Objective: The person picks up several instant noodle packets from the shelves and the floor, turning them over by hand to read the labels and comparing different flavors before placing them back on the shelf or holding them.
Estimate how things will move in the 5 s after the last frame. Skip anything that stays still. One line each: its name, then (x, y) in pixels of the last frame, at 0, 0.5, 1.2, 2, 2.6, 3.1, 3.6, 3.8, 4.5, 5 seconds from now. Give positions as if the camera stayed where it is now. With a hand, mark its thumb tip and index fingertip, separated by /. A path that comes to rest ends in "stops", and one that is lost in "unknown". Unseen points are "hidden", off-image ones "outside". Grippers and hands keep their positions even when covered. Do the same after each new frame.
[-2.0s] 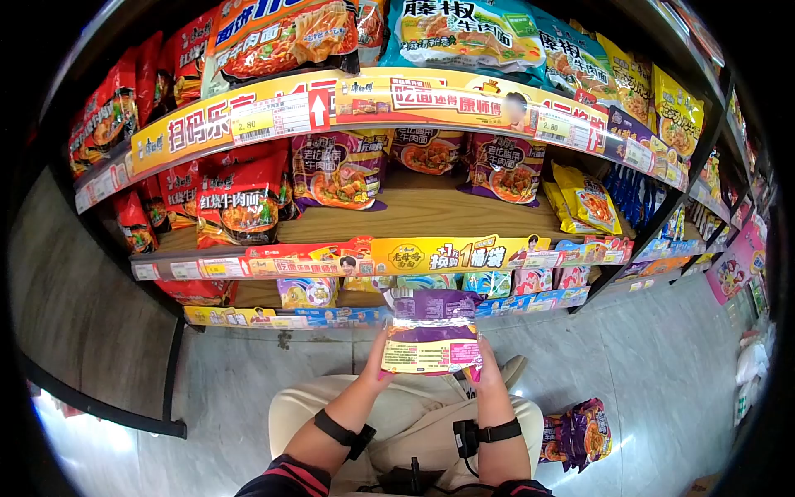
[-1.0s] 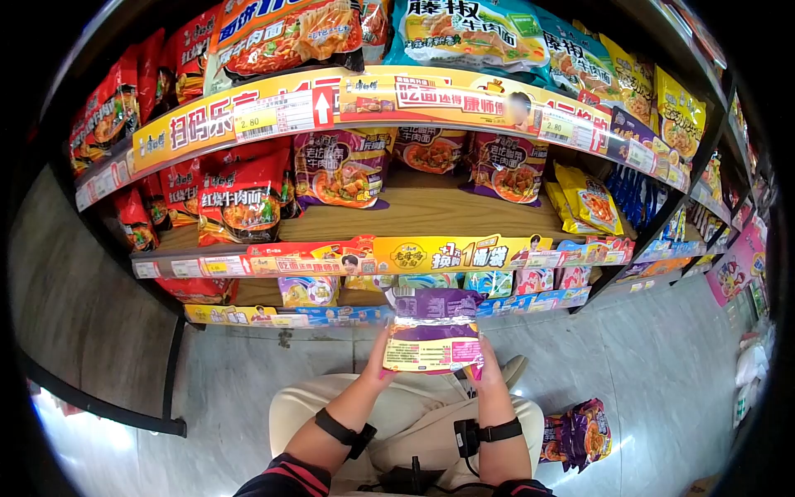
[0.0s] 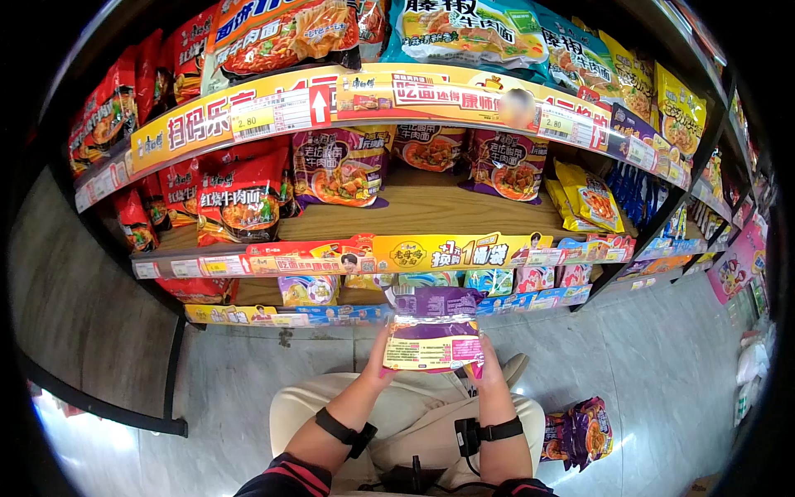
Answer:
purple instant noodle packet: (434, 329) (434, 329) (433, 329) (433, 330) (433, 330) (497, 349) (624, 400) (590, 424) (588, 430) (587, 431)
left hand: (389, 324)/(408, 318) (407, 343)/(402, 315) (390, 330)/(408, 319) unknown
right hand: (479, 330)/(461, 321) (479, 330)/(460, 322) (479, 330)/(461, 321) (479, 329)/(460, 322) (478, 328)/(460, 321) (528, 343)/(520, 330) (633, 388)/(640, 381) (601, 409)/(608, 412) (586, 414)/(605, 414) (590, 417)/(609, 414)

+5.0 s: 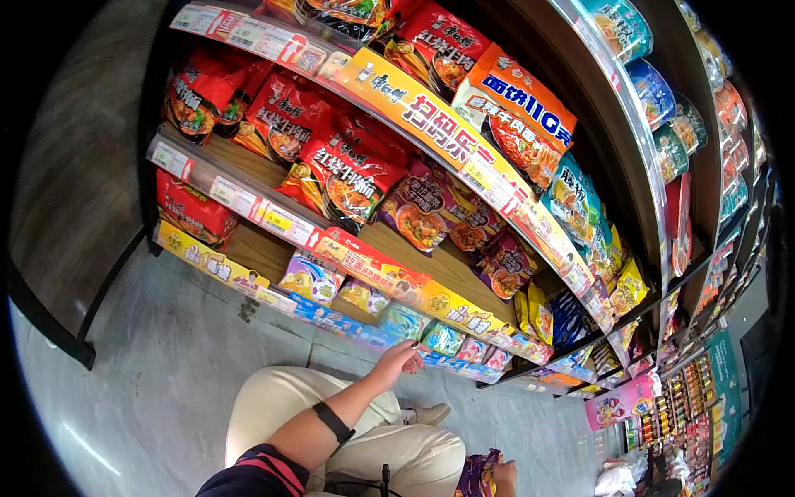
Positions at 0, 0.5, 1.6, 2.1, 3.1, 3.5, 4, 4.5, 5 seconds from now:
purple instant noodle packet: (489, 472) (492, 471) (497, 461) (493, 452) hidden hidden hidden hidden (522, 438)
red instant noodle packet: (344, 175) (344, 175) (344, 175) (344, 175) (344, 175) (342, 174) (350, 175) (452, 297) (423, 358)
left hand: (413, 343)/(426, 348) (412, 343)/(426, 349) (418, 353)/(428, 355) (421, 363)/(429, 367) (399, 323)/(416, 326) (365, 300)/(384, 302) (363, 298)/(381, 299) (390, 317)/(408, 313) (404, 360)/(411, 347)
right hand: (494, 462)/(508, 463) (496, 460)/(514, 459) (493, 453)/(504, 455) (487, 450)/(496, 451) (454, 273)/(455, 266) (362, 177)/(389, 168) (364, 175)/(372, 170) (485, 308)/(492, 291) (464, 359)/(455, 349)

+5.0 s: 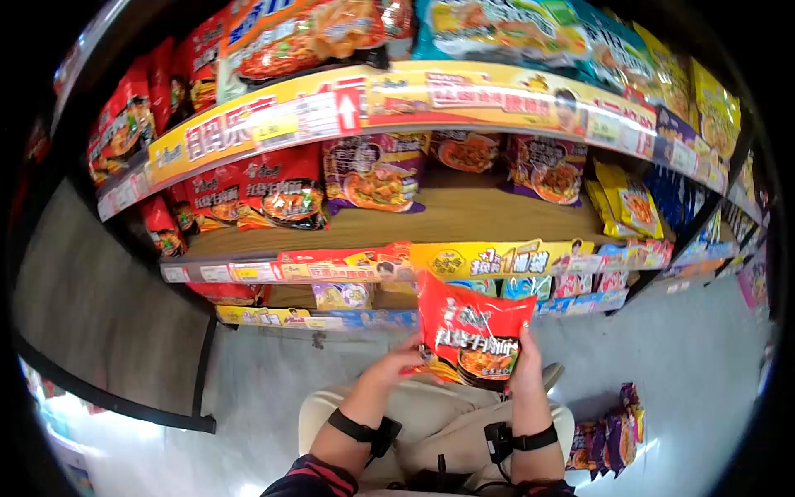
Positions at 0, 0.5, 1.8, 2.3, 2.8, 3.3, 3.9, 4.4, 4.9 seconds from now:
red instant noodle packet: (472, 333) (452, 339) (450, 340) (454, 341) (459, 332) (458, 330) (457, 325) (461, 344) (465, 346)
left hand: (422, 353)/(442, 328) (410, 321)/(438, 310) (426, 328)/(442, 316) (429, 326)/(443, 313) (420, 320)/(438, 306) (427, 328)/(410, 305) (417, 331)/(412, 312) (432, 347)/(432, 345) (424, 335)/(436, 334)
right hand: (519, 322)/(510, 307) (510, 332)/(481, 326) (508, 332)/(481, 323) (508, 328)/(484, 323) (507, 336)/(513, 292) (503, 332)/(515, 289) (496, 343)/(504, 296) (505, 338)/(504, 341) (516, 333)/(500, 330)

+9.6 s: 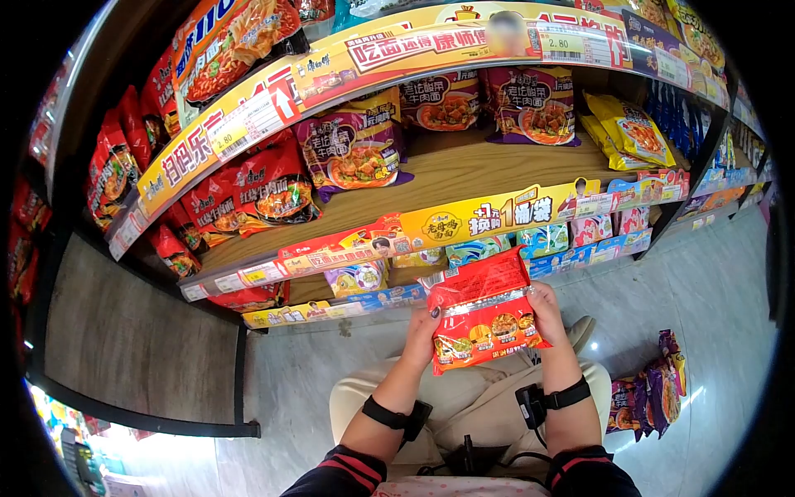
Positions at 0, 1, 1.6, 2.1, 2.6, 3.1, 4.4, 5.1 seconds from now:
red instant noodle packet: (481, 311) (475, 308) (473, 314) (482, 313) (314, 358) (315, 431) stops
red instant noodle packet: (275, 185) (275, 185) (275, 185) (275, 185) (275, 185) (275, 185) (266, 192) (278, 207)
left hand: (434, 304)/(451, 305) (430, 311)/(442, 304) (466, 325)/(451, 283) (463, 332)/(472, 320) (323, 367)/(309, 356) (322, 446)/(314, 431) (262, 185)/(242, 154) (293, 191)/(284, 153)
right hand: (528, 286)/(513, 289) (522, 281)/(506, 270) (496, 322)/(491, 283) (525, 278)/(498, 274) (511, 282)/(478, 282) (499, 291)/(477, 288) (508, 286)/(492, 280) (506, 285)/(493, 280)

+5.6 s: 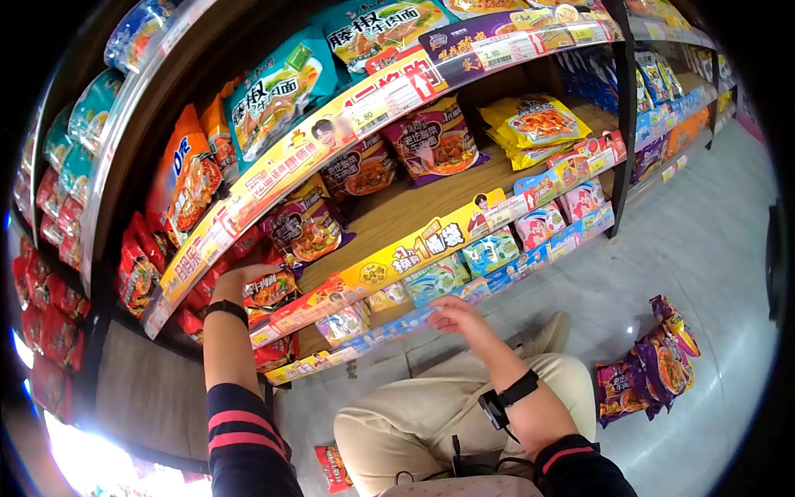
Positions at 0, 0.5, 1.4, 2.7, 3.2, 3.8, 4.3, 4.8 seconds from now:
red instant noodle packet: (266, 286) (256, 294) (413, 329) (417, 333) (417, 333) (416, 332) (418, 320) (411, 321)
left hand: (278, 259)/(266, 246) (259, 291)/(247, 271) (373, 322)/(365, 308) (371, 326)/(381, 316) (371, 326)/(381, 317) (372, 326)/(382, 317) (374, 330)/(362, 308) (390, 341)/(367, 316)
right hand: (442, 304)/(432, 303) (440, 305)/(431, 304) (447, 326)/(431, 319) (450, 306)/(435, 310) (450, 306)/(433, 309) (446, 305)/(432, 309) (452, 298)/(437, 296) (445, 301)/(430, 281)

